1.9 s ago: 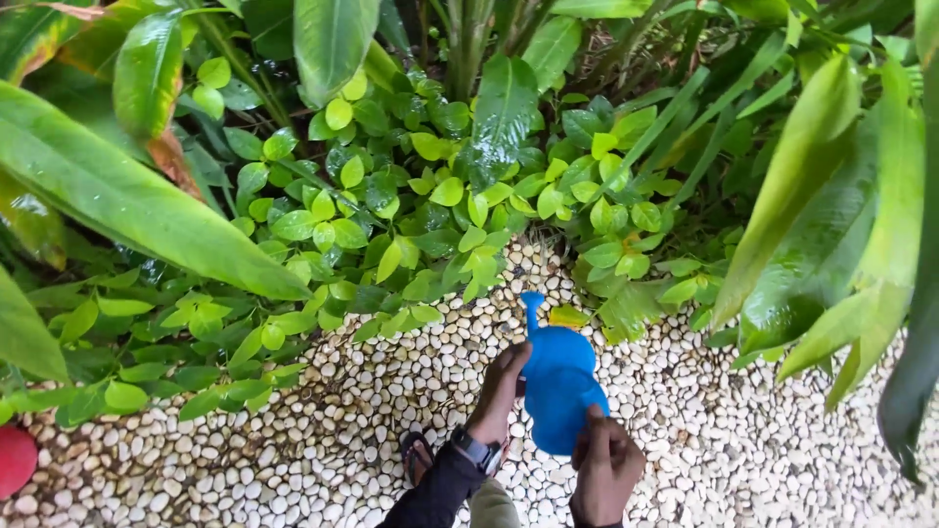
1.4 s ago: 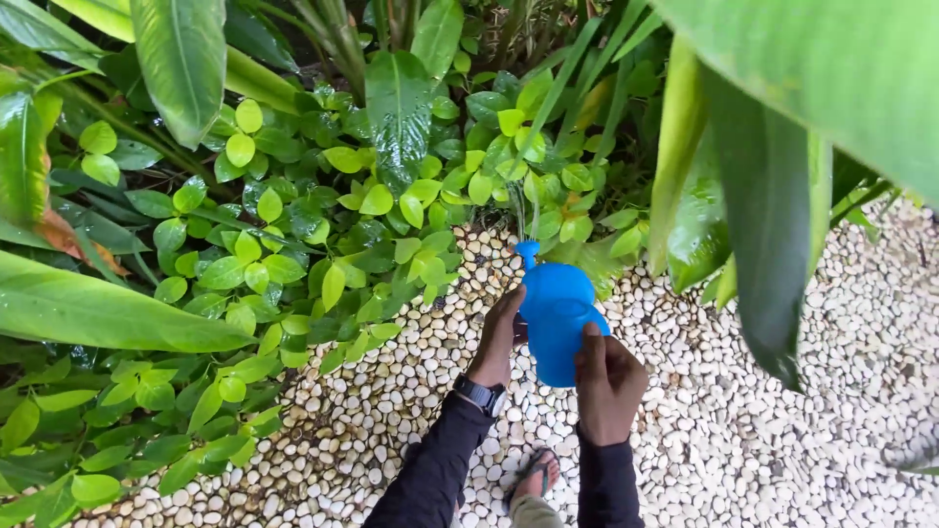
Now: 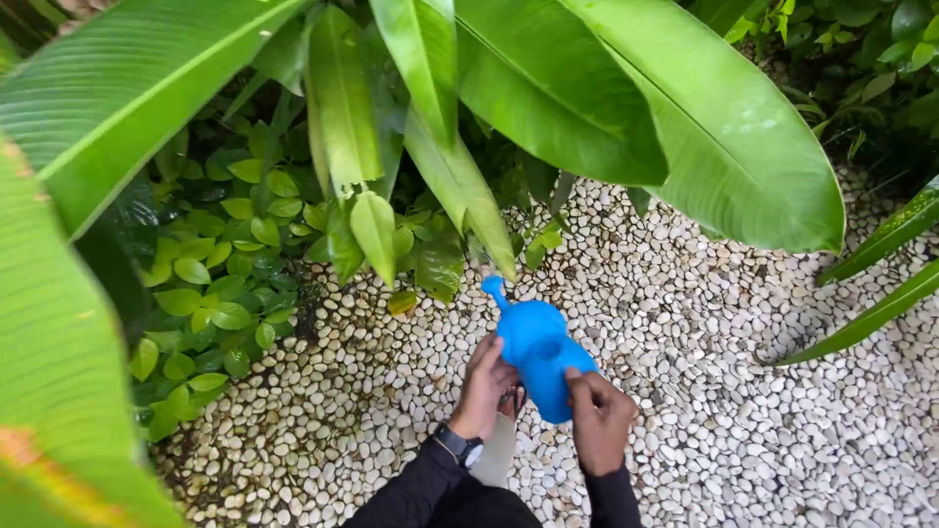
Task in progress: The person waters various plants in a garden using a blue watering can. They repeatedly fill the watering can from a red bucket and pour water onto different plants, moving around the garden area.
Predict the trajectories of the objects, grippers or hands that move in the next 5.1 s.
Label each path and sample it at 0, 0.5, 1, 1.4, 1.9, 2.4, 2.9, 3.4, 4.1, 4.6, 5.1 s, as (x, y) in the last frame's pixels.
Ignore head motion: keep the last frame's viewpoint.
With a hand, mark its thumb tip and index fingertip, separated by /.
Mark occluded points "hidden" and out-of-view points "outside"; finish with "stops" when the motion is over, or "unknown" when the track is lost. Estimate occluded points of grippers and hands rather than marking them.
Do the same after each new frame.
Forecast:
blue watering can: (541, 355) (689, 333) (791, 281) outside outside (895, 66) outside outside outside outside outside
left hand: (498, 341)/(510, 332) (645, 316)/(641, 315) (745, 288)/(723, 285) (924, 219)/(881, 224) (901, 95)/(863, 96) (857, 89)/(839, 92) (922, 34)/(891, 51) (930, 31)/(901, 48) (887, 7)/(871, 21) outside outside/(910, 11)
right hand: (574, 376)/(573, 413) (726, 346)/(733, 374) (847, 288)/(874, 311) outside outside (938, 46)/outside outside outside outside outside outside

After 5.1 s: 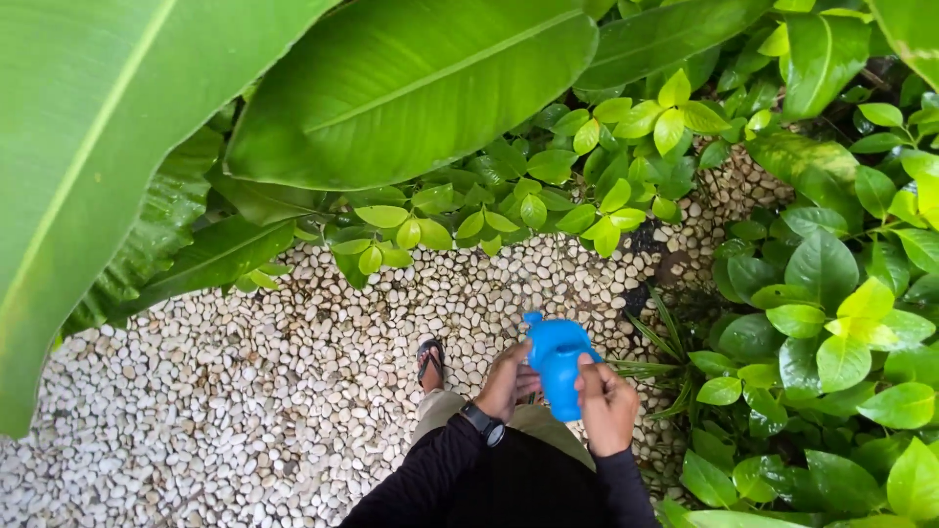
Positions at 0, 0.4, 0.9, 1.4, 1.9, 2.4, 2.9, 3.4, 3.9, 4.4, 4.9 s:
blue watering can: (562, 362) (575, 334) (519, 353) (629, 239) (645, 268) (748, 186) (763, 206) (889, 95) outside outside outside
left hand: (528, 340)/(534, 339) (539, 305)/(546, 300) (500, 324)/(505, 321) (600, 220)/(599, 217) (618, 231)/(613, 235) (721, 149)/(713, 154) (739, 173)/(720, 181) (846, 68)/(825, 77) (876, 11)/(861, 28) (933, 27)/(916, 50) (930, 59)/(910, 81)
right hand: (585, 360)/(577, 395) (591, 352)/(577, 390) (534, 371)/(514, 397) (638, 264)/(619, 294) (662, 299)/(645, 322) (764, 227)/(744, 257) (772, 237)/(769, 253) (922, 113)/(912, 152) outside outside outside

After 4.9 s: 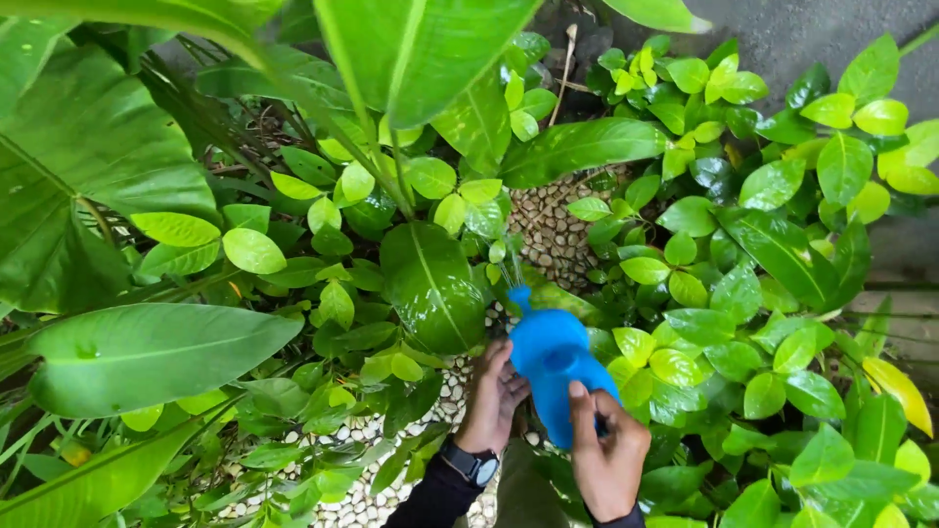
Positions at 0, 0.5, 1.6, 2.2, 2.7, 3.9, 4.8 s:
blue watering can: (559, 368) outside (641, 313) (595, 71) outside outside (773, 90)
left hand: (508, 345)/(519, 340) (500, 485)/(506, 471) (583, 285)/(584, 278) (569, 100)/(572, 111) (539, 16)/(542, 29) outside/(564, 9) (738, 77)/(713, 97)
right hand: (577, 388)/(592, 439) outside (670, 346)/(696, 402) (604, 74)/(622, 107) outside outside (800, 68)/(785, 107)

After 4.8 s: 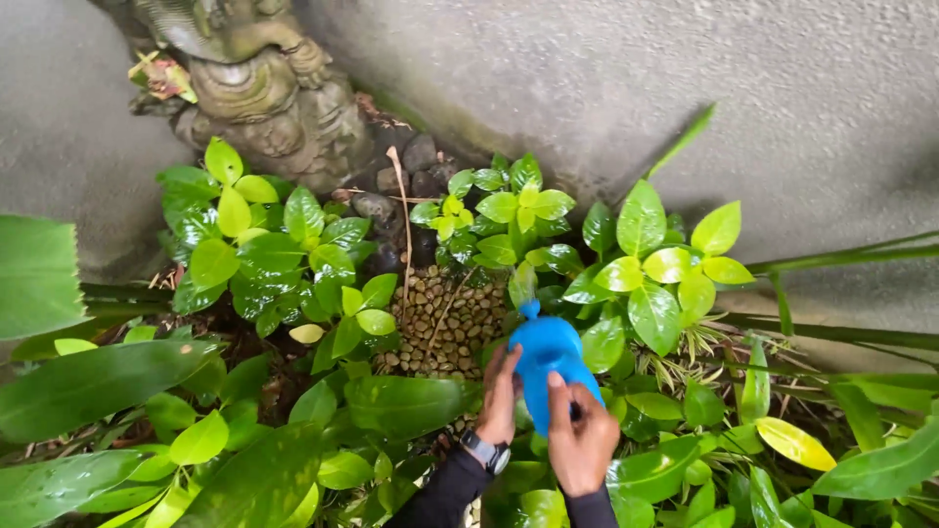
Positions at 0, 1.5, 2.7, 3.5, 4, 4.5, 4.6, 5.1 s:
blue watering can: (550, 365) (731, 438) outside outside outside outside outside outside
left hand: (516, 347)/(510, 334) (706, 400)/(703, 378) outside outside outside outside outside outside
right hand: (557, 379)/(560, 420) (753, 474)/(702, 487) outside outside outside outside outside outside

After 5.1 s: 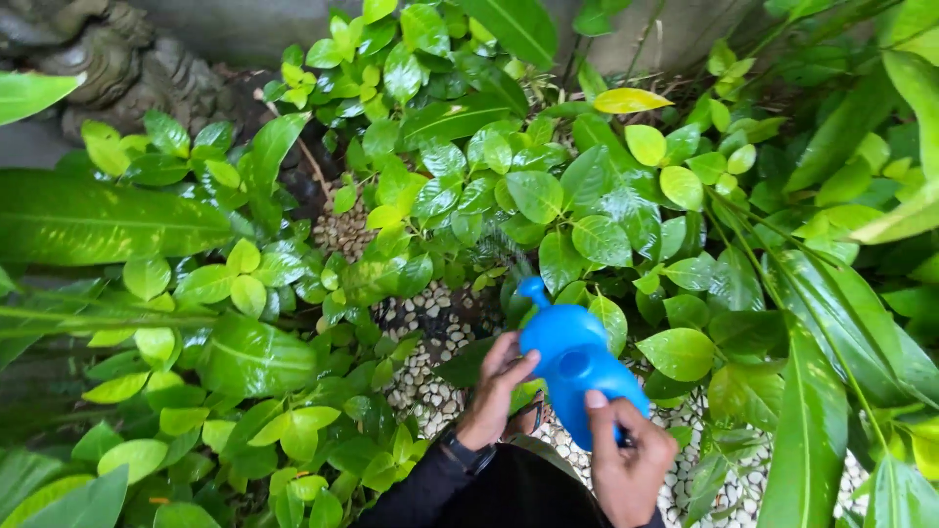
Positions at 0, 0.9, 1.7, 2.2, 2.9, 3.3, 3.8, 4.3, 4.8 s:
blue watering can: (577, 367) (612, 344) outside outside (695, 262) (723, 222) (734, 372) outside outside
left hand: (534, 355)/(538, 333) (578, 313)/(586, 302) (583, 505)/(579, 467) outside/(650, 497) (659, 248)/(647, 236) (693, 200)/(695, 203) (699, 338)/(689, 322) outside outside
right hand: (594, 400)/(590, 441) (626, 349)/(604, 390) outside outside (722, 269)/(714, 315) (734, 213)/(713, 254) (749, 400)/(733, 435) outside outside

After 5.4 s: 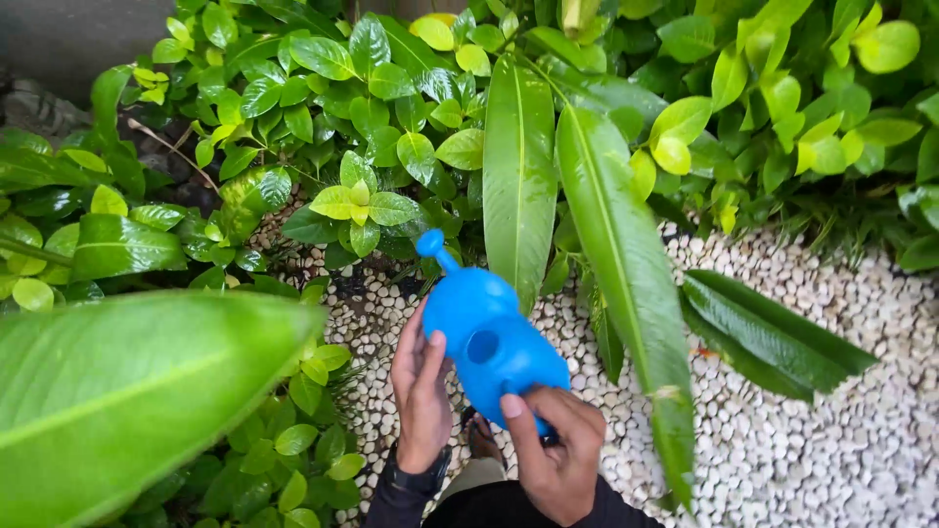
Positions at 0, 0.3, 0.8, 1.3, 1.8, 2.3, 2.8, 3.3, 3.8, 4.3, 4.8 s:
blue watering can: (487, 343) (665, 340) (782, 324) (807, 510) outside (876, 443) outside (812, 179) (834, 183) outside outside
left hand: (439, 336)/(427, 297) (598, 326)/(574, 287) (716, 328)/(660, 281) (749, 503)/(698, 445) outside (832, 435)/(776, 401) (888, 389)/(836, 363) (752, 199)/(716, 187) (790, 194)/(743, 195) (931, 163)/(865, 164) outside
right hand: (509, 398)/(525, 438) (701, 380)/(723, 432) (852, 370)/(857, 417) outside outside (938, 472)/outside outside (856, 185)/(882, 221) (887, 178)/(902, 215) outside outside

